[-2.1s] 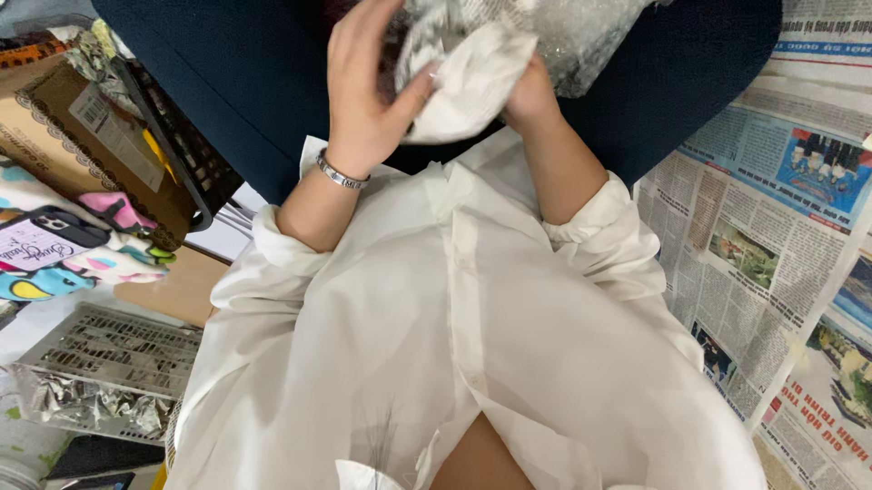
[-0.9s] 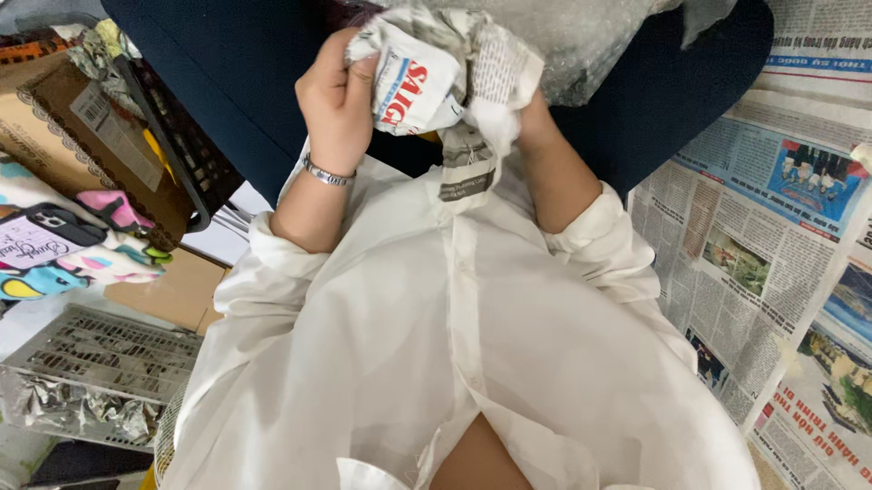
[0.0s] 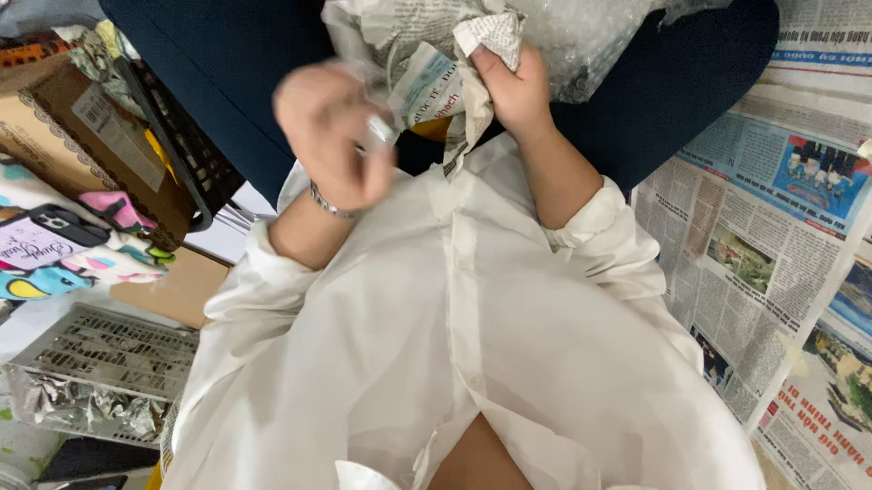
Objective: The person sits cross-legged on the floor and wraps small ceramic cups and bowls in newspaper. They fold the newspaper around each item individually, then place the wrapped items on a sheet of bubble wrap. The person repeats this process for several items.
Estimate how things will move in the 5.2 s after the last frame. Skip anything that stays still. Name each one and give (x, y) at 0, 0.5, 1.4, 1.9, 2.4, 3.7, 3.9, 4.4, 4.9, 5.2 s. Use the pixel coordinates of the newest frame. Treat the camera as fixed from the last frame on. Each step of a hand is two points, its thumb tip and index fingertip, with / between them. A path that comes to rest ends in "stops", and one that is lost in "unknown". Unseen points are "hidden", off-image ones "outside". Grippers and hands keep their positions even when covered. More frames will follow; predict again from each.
SAIGON newspaper sheets: (433, 65) (426, 57) (397, 37) (410, 40) (424, 48) (668, 245) (660, 207) (648, 152) (610, 147) (622, 160)
left hand: (376, 116)/(363, 86) (408, 88)/(376, 101) outside unknown
right hand: (478, 49)/(470, 43) (484, 49)/(473, 50) (492, 15)/(475, 10) (491, 20)/(477, 25) (527, 48)/(511, 43) (732, 248)/(765, 222) (693, 204)/(746, 174) (626, 191)/(712, 148) (633, 192)/(671, 145) (653, 164)/(714, 150)

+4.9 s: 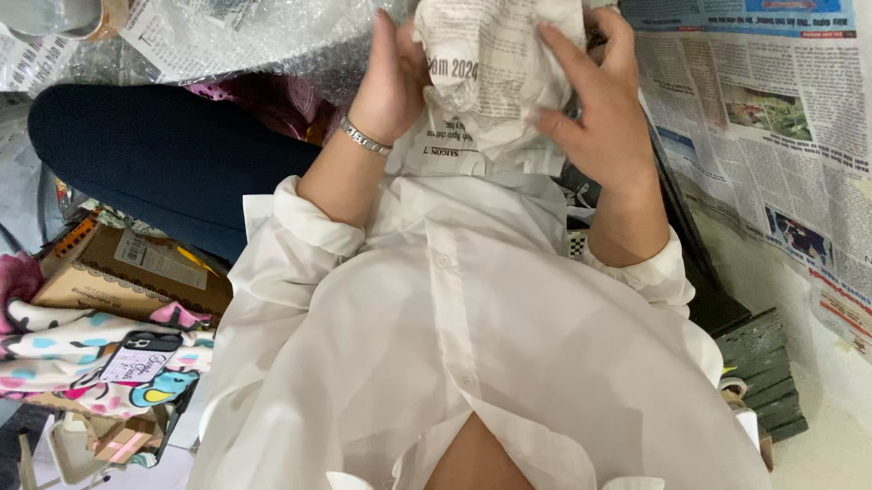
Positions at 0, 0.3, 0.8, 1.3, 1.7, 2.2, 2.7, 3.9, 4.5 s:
SAIGON newspaper sheets: (493, 79) (515, 83) (508, 88) (509, 81) (502, 84) (502, 83) (503, 93) (528, 67) (530, 67)
left hand: (412, 12)/(463, 11) (472, 39)/outside (462, 48)/outside (440, 36)/outside (414, 80)/(442, 58) (411, 84)/(437, 77) (401, 95)/(435, 87) (439, 69)/(432, 84) (454, 61)/(425, 42)
right hand: (534, 113)/(554, 37) (551, 67)/(604, 12) (579, 49)/outside (574, 38)/outside (585, 56)/(581, 21) (584, 67)/(556, 57) (581, 91)/(563, 75) (591, 90)/(590, 78) (589, 87)/(588, 79)

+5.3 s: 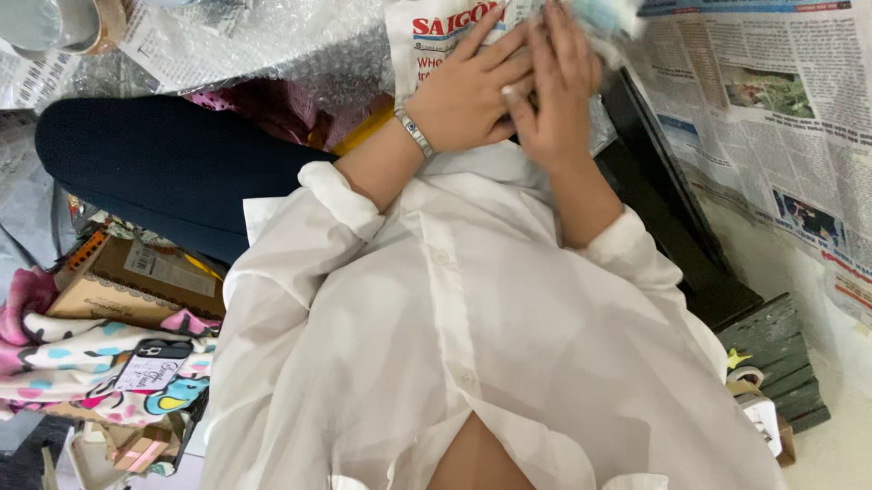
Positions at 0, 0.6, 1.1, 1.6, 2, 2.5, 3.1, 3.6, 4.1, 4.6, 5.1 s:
SAIGON newspaper sheets: (490, 41) (525, 56) (546, 36) (495, 93) (501, 55) (490, 47) (522, 59) (533, 60) (530, 109) (505, 69) (516, 27)
left hand: (517, 121)/(545, 68) (520, 79)/outside (512, 54)/outside (435, 70)/(407, 11) (453, 99)/(453, 82) (453, 38)/(417, 7) (514, 87)/outside (456, 81)/(450, 10) (481, 103)/(495, 82) (447, 83)/(476, 75) (448, 26)/(453, 3)
right hand: (506, 91)/(529, 30) (567, 97)/(595, 60) (553, 80)/(555, 64) (556, 100)/(544, 88) (553, 93)/(550, 80) (541, 39)/(575, 15) (546, 59)/(571, 35) (565, 100)/(572, 99) (566, 93)/(577, 68) (548, 89)/(530, 80) (546, 33)/(548, 33)

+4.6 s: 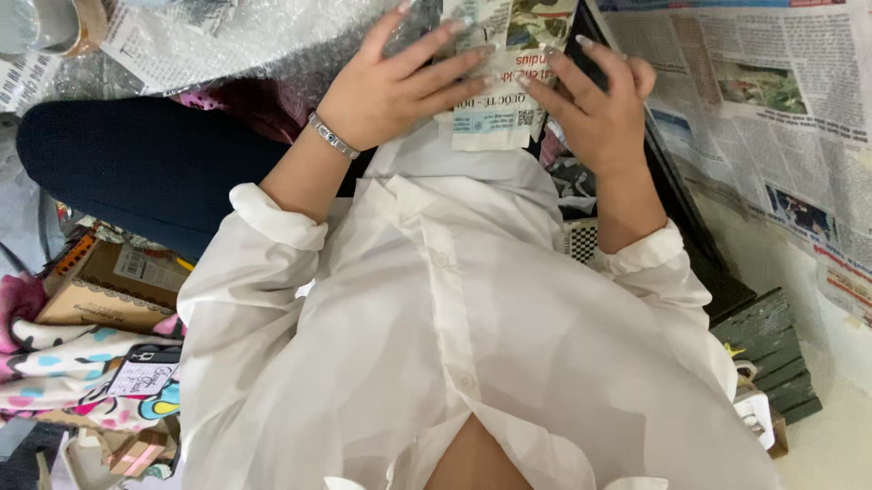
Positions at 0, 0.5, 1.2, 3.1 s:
SAIGON newspaper sheets: (507, 71) (517, 29) (536, 7) hidden
left hand: (448, 84)/(478, 77) (450, 27)/(454, 4) (519, 55)/outside (106, 118)/(127, 98)
right hand: (550, 91)/(531, 81) (548, 34)/(550, 34) (545, 37)/outside unknown

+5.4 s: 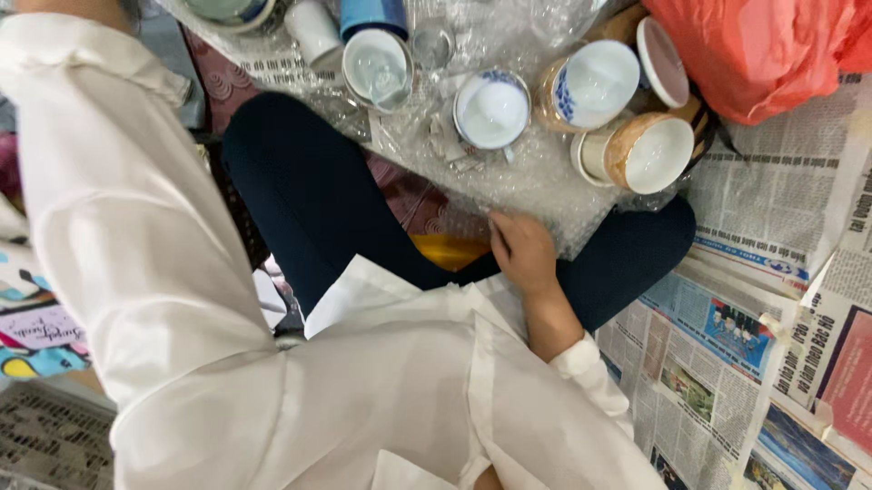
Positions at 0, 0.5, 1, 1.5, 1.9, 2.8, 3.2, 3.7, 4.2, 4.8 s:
crumpled newspaper wrapper: hidden hidden (487, 223) (483, 217) (484, 213) (483, 237) (472, 229) (480, 220) (470, 217) (488, 212)
right hand: (494, 230)/(493, 214) (493, 230)/(494, 214) (522, 206)/(494, 181) (508, 206)/(489, 185) (514, 199)/(494, 180) (479, 206)/(474, 186) (472, 208)/(468, 190) (503, 205)/(485, 184) (482, 211)/(476, 191) (510, 208)/(507, 179)

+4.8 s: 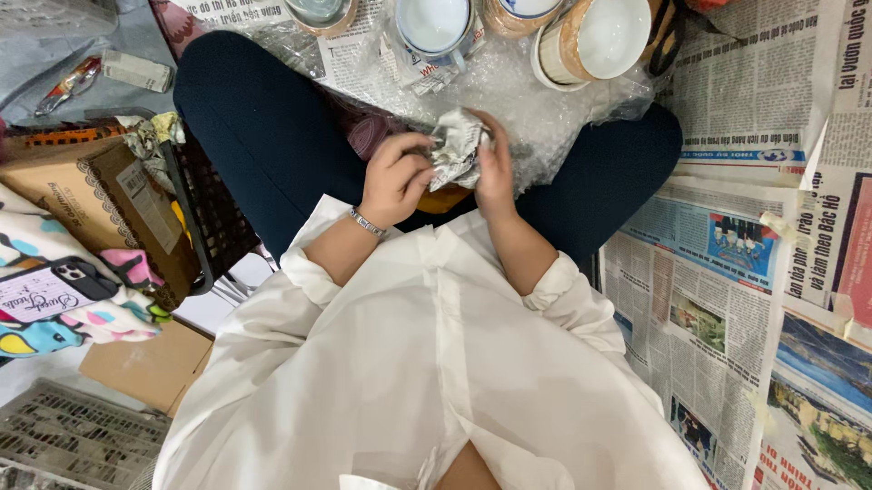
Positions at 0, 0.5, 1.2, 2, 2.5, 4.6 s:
crumpled newspaper wrapper: (456, 147) (435, 145) (485, 155) (530, 137) (510, 116) (492, 127)
left hand: (433, 172)/(425, 168) (372, 125)/(381, 127) (449, 170)/(447, 126) (418, 129)/(437, 138) (427, 128)/(431, 127) (422, 147)/(436, 147)
right hand: (480, 141)/(477, 113) (456, 155)/(470, 110) (472, 154)/(478, 132) (458, 173)/(481, 131) (473, 155)/(479, 122) unknown

